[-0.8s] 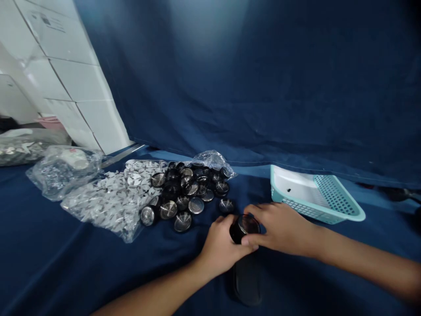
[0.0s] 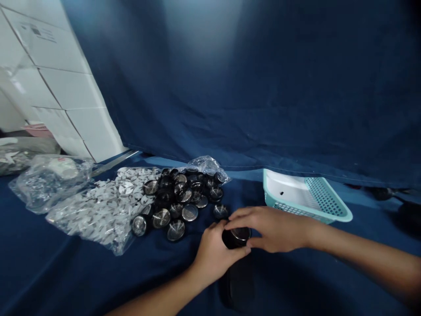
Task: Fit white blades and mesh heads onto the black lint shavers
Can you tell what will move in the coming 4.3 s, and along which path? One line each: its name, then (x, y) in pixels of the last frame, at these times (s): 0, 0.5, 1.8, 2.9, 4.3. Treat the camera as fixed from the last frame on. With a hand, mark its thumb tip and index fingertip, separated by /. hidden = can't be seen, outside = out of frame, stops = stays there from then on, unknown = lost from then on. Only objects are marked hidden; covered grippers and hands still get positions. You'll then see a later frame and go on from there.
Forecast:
black lint shaver: (237, 260) (238, 261) (237, 262) (231, 265) (255, 255)
round metal mesh head: (240, 233) (241, 232) (239, 229) (232, 229) (232, 241)
left hand: (248, 249)/(239, 229) (249, 250)/(240, 231) (241, 249)/(231, 235) (240, 249)/(232, 229) (247, 262)/(232, 228)
right hand: (251, 244)/(225, 234) (245, 248)/(223, 231) (236, 243)/(233, 225) (226, 232)/(229, 226) (245, 229)/(233, 246)

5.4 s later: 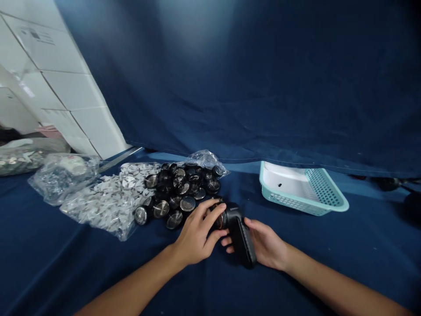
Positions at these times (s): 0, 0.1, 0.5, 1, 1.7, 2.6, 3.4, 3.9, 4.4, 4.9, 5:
black lint shaver: (238, 230) (239, 230) (238, 231) (237, 227) (243, 227) (245, 231) (246, 237) (246, 244) (239, 264) (236, 265) (238, 259)
round metal mesh head: (220, 218) (221, 218) (219, 217) (217, 212) (220, 222) (224, 227) (222, 227) (222, 233) (213, 262) (211, 261) (209, 253)
left hand: (219, 228)/(225, 206) (219, 230)/(226, 208) (220, 227)/(225, 204) (221, 223)/(223, 201) (228, 235)/(222, 210) (229, 240)/(229, 217) (230, 243)/(227, 209) (228, 253)/(226, 216) (221, 291)/(222, 237) (220, 299)/(221, 236) (220, 279)/(216, 228)
right hand: (242, 218)/(226, 225) (243, 218)/(226, 229) (241, 219)/(226, 227) (242, 223)/(230, 219) (245, 222)/(233, 220) (247, 224)/(235, 219) (246, 227)/(237, 233) (248, 237)/(233, 236) (245, 268)/(226, 240) (245, 269)/(224, 245) (245, 274)/(229, 234)

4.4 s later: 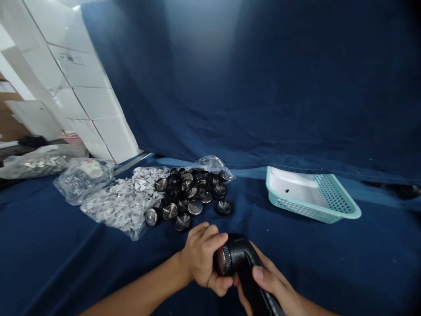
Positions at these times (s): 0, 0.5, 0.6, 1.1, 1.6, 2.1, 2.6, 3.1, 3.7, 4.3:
black lint shaver: (246, 267) (243, 267) (245, 260) (242, 238) (242, 236) (242, 232) (241, 242) (244, 236) (261, 224) (238, 239)
round metal mesh head: (222, 261) (220, 260) (218, 253) (219, 236) (222, 235) (225, 232) (224, 245) (224, 238) (224, 226) (209, 215)
left hand: (229, 289)/(230, 237) (228, 298)/(228, 237) (228, 278)/(224, 229) (218, 215)/(232, 222) (221, 212)/(237, 232) (224, 216)/(231, 216) (228, 219)/(227, 258) (240, 259)/(238, 219) (220, 215)/(230, 218) (217, 211)/(221, 208)
right hand: (253, 269)/(234, 243) (252, 270)/(231, 248) (253, 275)/(236, 237) (253, 252)/(236, 220) (261, 242)/(236, 220) (252, 246)/(240, 215) (263, 240)/(238, 237) (264, 237)/(240, 226) (253, 231)/(261, 209) (250, 241)/(245, 211)

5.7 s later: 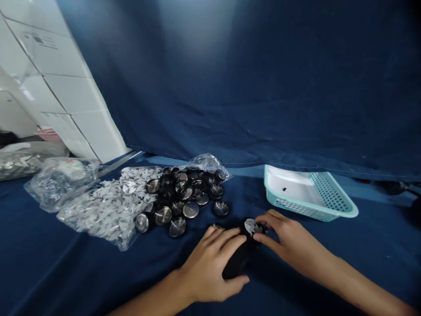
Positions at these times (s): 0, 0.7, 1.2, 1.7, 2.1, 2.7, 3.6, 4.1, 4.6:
black lint shaver: (241, 253) (241, 259) (241, 256) (241, 255) (241, 255) (245, 258) (249, 262) (243, 257) (239, 252)
white three-vane blade: (252, 227) (253, 230) (251, 230) (251, 230) (252, 233) (258, 239) (265, 247) (256, 240) (252, 235)
left hand: (243, 283)/(247, 240) (237, 279)/(254, 240) (237, 281)/(247, 234) (236, 280)/(248, 232) (243, 281)/(246, 237) (246, 300)/(251, 235) (239, 277)/(256, 244) (236, 274)/(250, 236) (233, 269)/(246, 230)
right hand: (258, 235)/(254, 228) (256, 241)/(252, 230) (253, 241)/(250, 228) (252, 242)/(251, 231) (254, 246)/(250, 230) (269, 257)/(253, 233) (275, 261)/(264, 243) (267, 251)/(248, 230) (262, 245)/(246, 225)

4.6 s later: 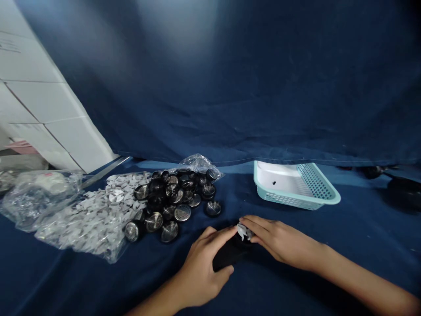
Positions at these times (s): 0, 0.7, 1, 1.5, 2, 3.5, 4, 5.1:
right hand: (254, 241)/(237, 223) (255, 245)/(240, 228) (255, 246)/(238, 227) (256, 243)/(238, 226) (255, 247)/(236, 225) (255, 239)/(246, 236) (264, 246)/(250, 241) (260, 241)/(248, 236)

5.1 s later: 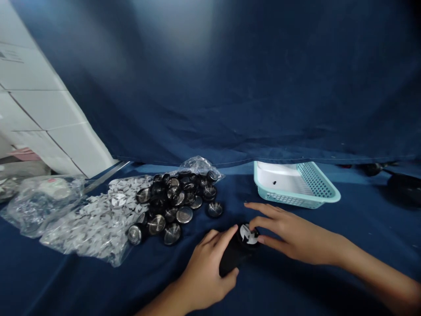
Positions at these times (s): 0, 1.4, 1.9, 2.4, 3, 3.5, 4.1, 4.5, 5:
right hand: (262, 240)/(250, 235) (261, 257)/(242, 238) (265, 267)/(246, 242) (256, 259)/(240, 232) (265, 273)/(241, 238) (262, 256)/(250, 239) (258, 256)/(245, 233) (266, 268)/(247, 245) (260, 260)/(245, 234)

